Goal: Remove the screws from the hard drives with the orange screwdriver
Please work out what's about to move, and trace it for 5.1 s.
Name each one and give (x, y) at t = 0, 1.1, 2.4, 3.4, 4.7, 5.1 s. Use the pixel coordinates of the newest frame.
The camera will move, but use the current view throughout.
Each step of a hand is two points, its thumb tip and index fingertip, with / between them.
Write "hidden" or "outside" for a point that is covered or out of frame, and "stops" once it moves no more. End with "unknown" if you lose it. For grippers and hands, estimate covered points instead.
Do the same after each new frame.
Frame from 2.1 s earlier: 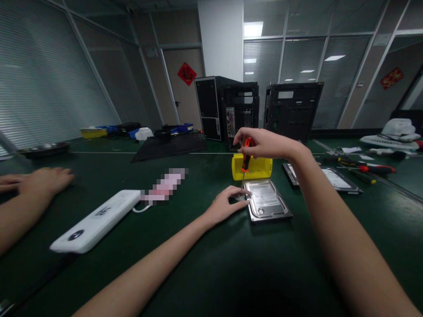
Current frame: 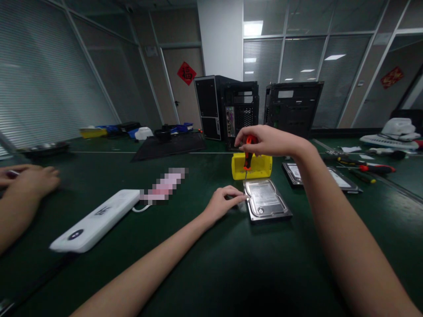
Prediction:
right hand: (246, 150)/(237, 148) (246, 153)/(236, 141) (243, 154)/(238, 149) (242, 157)/(237, 152) (236, 152)/(239, 153) (239, 154)/(241, 155)

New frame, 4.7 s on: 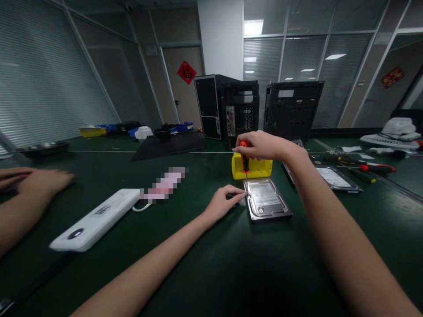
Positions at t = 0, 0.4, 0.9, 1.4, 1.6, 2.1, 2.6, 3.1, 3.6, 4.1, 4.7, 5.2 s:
right hand: (236, 152)/(239, 153) (239, 154)/(241, 154) (244, 158)/(240, 154) (240, 158)/(233, 154) (234, 158)/(239, 159) (243, 157)/(234, 150) (236, 157)/(240, 155) (233, 157)/(241, 156) (242, 152)/(243, 153) (242, 157)/(239, 157) (241, 156)/(232, 152) (243, 153)/(232, 147)

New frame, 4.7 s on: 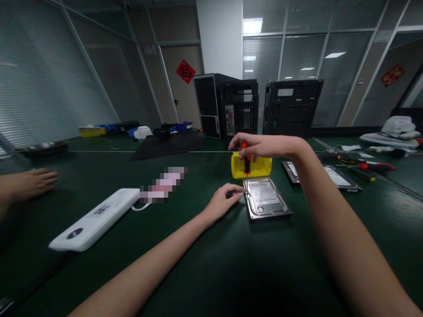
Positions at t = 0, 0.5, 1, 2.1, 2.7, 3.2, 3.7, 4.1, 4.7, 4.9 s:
right hand: (241, 155)/(231, 151) (242, 152)/(231, 146) (240, 154)/(233, 151) (245, 159)/(235, 153) (252, 159)/(235, 153) (252, 159)/(235, 153) (246, 158)/(234, 153) (237, 160)/(235, 155) (237, 156)/(235, 154) (236, 157)/(239, 157)

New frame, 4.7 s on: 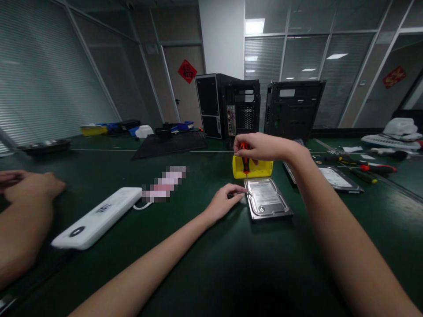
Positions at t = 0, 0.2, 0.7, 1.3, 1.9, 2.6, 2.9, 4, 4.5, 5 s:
orange and black screwdriver: (246, 170) (247, 170) (249, 170) (249, 170) (249, 169) (250, 170) (249, 171) (266, 158) (264, 149) hidden
right hand: (239, 156)/(237, 154) (238, 157)/(241, 157) (242, 151)/(242, 156) (239, 154)/(242, 157) (239, 153)/(245, 155) (241, 153)/(246, 155) (240, 154)/(246, 157) (269, 155)/(267, 154) (269, 138)/(270, 132) unknown

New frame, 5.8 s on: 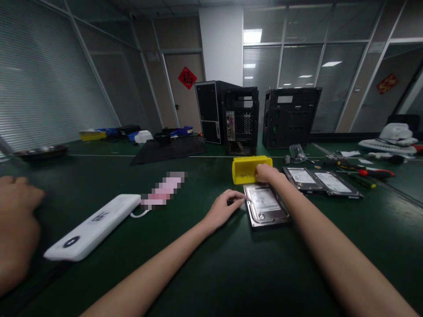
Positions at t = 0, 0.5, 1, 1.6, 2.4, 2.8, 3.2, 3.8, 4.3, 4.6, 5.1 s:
left hand: (243, 199)/(248, 199) (240, 199)/(244, 196) (238, 200)/(240, 187) (240, 201)/(242, 189) (240, 201)/(242, 189) (240, 202)/(242, 189) (240, 202)/(243, 189) (241, 196)/(243, 188) (251, 184)/(252, 178) (254, 184)/(257, 182) (252, 184)/(256, 183)
right hand: (256, 177)/(258, 174) (258, 175)/(262, 171) (254, 174)/(254, 173) (253, 175)/(254, 175) (252, 175)/(252, 174) (250, 177)/(252, 175) (251, 176)/(252, 175) (248, 175)/(250, 173) (273, 181)/(275, 189) (269, 177)/(271, 185) (266, 178)/(268, 184)

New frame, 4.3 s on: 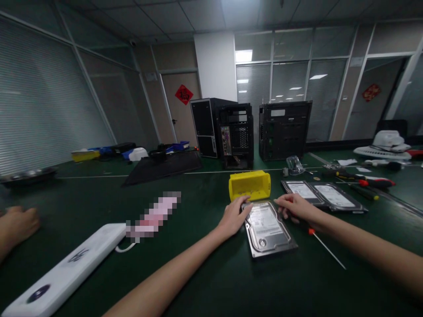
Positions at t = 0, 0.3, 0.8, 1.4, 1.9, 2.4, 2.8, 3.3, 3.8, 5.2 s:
left hand: (252, 205)/(253, 198) (254, 205)/(258, 202) (253, 205)/(257, 204) (256, 209)/(261, 209) stops
right hand: (275, 200)/(278, 208) (271, 195)/(273, 204) (267, 197)/(270, 203) (268, 206)/(269, 209) (270, 209)/(270, 207) (270, 210)/(270, 209) (270, 210)/(270, 210) (269, 211)/(268, 212) (269, 210)/(268, 212) (271, 208)/(267, 205)

